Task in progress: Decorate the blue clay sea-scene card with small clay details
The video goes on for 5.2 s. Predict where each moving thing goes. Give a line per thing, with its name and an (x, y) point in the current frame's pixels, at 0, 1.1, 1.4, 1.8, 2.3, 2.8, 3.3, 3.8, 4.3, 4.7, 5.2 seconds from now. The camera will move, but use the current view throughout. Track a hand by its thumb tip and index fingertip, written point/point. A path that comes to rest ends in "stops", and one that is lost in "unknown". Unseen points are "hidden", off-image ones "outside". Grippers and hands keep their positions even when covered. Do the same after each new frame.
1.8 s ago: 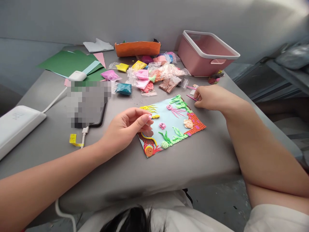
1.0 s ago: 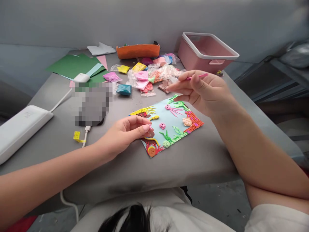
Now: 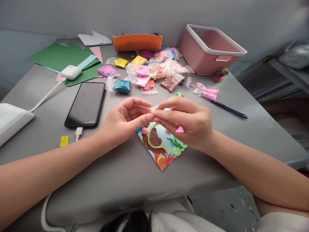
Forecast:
pink plastic sculpting tool: (180, 129) (194, 121) (193, 121) (192, 122) (182, 126) (174, 132) (174, 130) (176, 131) (186, 122) (184, 122) (182, 123)
small lump of pink clay: (152, 111) (146, 110) (139, 111) (138, 111) (136, 110) (134, 110) (135, 111) (136, 112) (137, 114) (138, 115) (141, 117)
left hand: (162, 116)/(150, 109) (153, 106)/(149, 109) (154, 110)/(150, 110) (148, 102)/(145, 111) (143, 99)/(140, 114) (149, 107)/(142, 111) (149, 107)/(142, 111) (147, 106)/(142, 112) (147, 109)/(144, 115) (150, 112)/(146, 117) (154, 116)/(148, 119)
right hand: (158, 117)/(152, 122) (164, 112)/(164, 117) (162, 114)/(161, 118) (162, 114)/(163, 120) (158, 122)/(160, 125) (159, 127)/(154, 132) (159, 126)/(156, 131) (159, 129)/(153, 131) (168, 115)/(172, 131) (162, 116)/(169, 131) (160, 116)/(168, 132)

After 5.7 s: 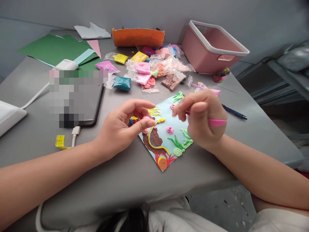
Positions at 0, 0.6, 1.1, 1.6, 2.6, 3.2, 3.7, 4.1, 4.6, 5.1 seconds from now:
pink plastic sculpting tool: (209, 121) (196, 139) (199, 135) (197, 136) (195, 125) (203, 124) (177, 132) (179, 133) (179, 133) (196, 128)
small lump of pink clay: (146, 118) (153, 121) (155, 117) (158, 120) (147, 114) (146, 112) (146, 111) (146, 112) (146, 112) hidden
left hand: (158, 119)/(155, 111) (162, 127)/(154, 111) (157, 118)/(148, 111) (164, 128)/(149, 114) (161, 118)/(155, 112) (159, 114)/(148, 111) (160, 113)/(148, 112) (160, 113)/(148, 113) (160, 114)/(149, 113) (157, 111)/(149, 112)
right hand: (195, 108)/(177, 115) (161, 124)/(158, 128) (163, 119)/(156, 117) (159, 124)/(155, 124) (166, 116)/(162, 121) (167, 119)/(169, 123) (159, 126)/(156, 128) (164, 124)/(156, 127) (159, 127)/(156, 129) (188, 121)/(165, 128)

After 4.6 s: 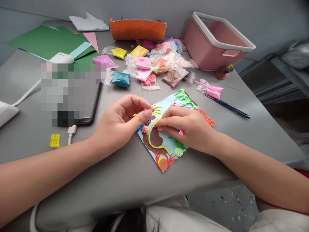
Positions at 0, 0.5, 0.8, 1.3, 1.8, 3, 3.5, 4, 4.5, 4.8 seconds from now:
pink plastic sculpting tool: (181, 132) (201, 128) (187, 128) (184, 128) (187, 126) (197, 136) (207, 126) (197, 125) (192, 127) (188, 132)
small lump of pink clay: (147, 110) hidden hidden hidden hidden (159, 121) (149, 107) (141, 101) stops
left hand: (162, 112)/(150, 111) (158, 109)/(149, 111) (158, 107)/(149, 109) (159, 108)/(150, 111) (162, 110)/(151, 113) (168, 126)/(158, 112) (159, 110)/(148, 105) (150, 103)/(140, 98) (151, 105)/(145, 99) (149, 106)/(145, 100)
right hand: (160, 125)/(156, 128) (193, 120)/(167, 127) (183, 121)/(177, 134) (179, 118)/(173, 133) (194, 116)/(176, 131) (163, 126)/(158, 127) (181, 112)/(174, 116) (169, 114)/(168, 120) (162, 121)/(169, 125) (160, 127)/(166, 129)

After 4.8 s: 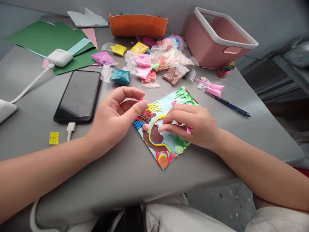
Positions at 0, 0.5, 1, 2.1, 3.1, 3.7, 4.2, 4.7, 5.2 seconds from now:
pink plastic sculpting tool: (188, 130) (186, 133) (185, 134) (184, 134) (183, 129) (197, 126) (199, 141) (202, 146) (199, 145)
small lump of pink clay: (141, 99) (142, 100) (142, 101) (143, 102) hidden hidden (157, 118) (156, 126) (155, 124)
left hand: (149, 103)/(144, 98) (151, 104)/(143, 100) (152, 104)/(142, 101) (158, 106)/(143, 104) (156, 105)/(146, 101) (159, 109)/(148, 107) (163, 126)/(156, 115) (164, 130)/(160, 122) (165, 127)/(160, 123)
right hand: (160, 125)/(166, 127) (161, 127)/(161, 128) (162, 127)/(156, 128) (161, 128)/(158, 129) (182, 126)/(175, 135) (207, 119)/(179, 132) (164, 127)/(158, 126) (167, 127)/(164, 130) (166, 128)/(162, 132)

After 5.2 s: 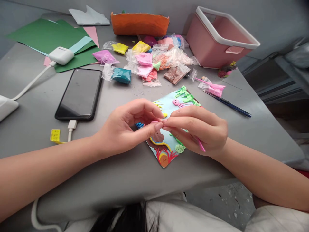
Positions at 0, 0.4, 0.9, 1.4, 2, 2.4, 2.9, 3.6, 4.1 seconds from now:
pink plastic sculpting tool: (199, 143) (195, 126) (195, 129) (193, 131) (191, 133) (206, 140) (205, 143) (206, 137) (210, 127)
small lump of pink clay: (155, 122) hidden hidden hidden hidden (163, 124) (162, 126) (162, 120) (155, 114)
left hand: (166, 126)/(160, 121) (160, 106)/(158, 106) (159, 103)/(157, 103) (153, 96)/(156, 104) (155, 99)/(157, 104) (165, 129)/(166, 114) (166, 132)/(165, 116) (166, 123)/(163, 118) (163, 112)/(159, 107)
right hand: (167, 126)/(163, 130) (170, 116)/(172, 121) (165, 120)/(166, 122) (162, 126)/(167, 127) (163, 127)/(165, 127) (165, 128)/(166, 129) (163, 131)/(163, 132) (166, 126)/(166, 124) (170, 124)/(175, 103)

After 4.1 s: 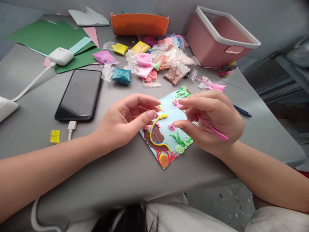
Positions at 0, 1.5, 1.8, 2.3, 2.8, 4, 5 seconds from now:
pink plastic sculpting tool: (211, 128) (201, 130) (206, 136) (229, 125) (251, 123) (219, 129) (185, 138)
right hand: (170, 125)/(175, 104) (171, 125)/(173, 127) (168, 133)/(169, 128) (202, 119)/(189, 127) (225, 113)/(201, 129) (173, 123)/(177, 124) (171, 125)/(157, 131)

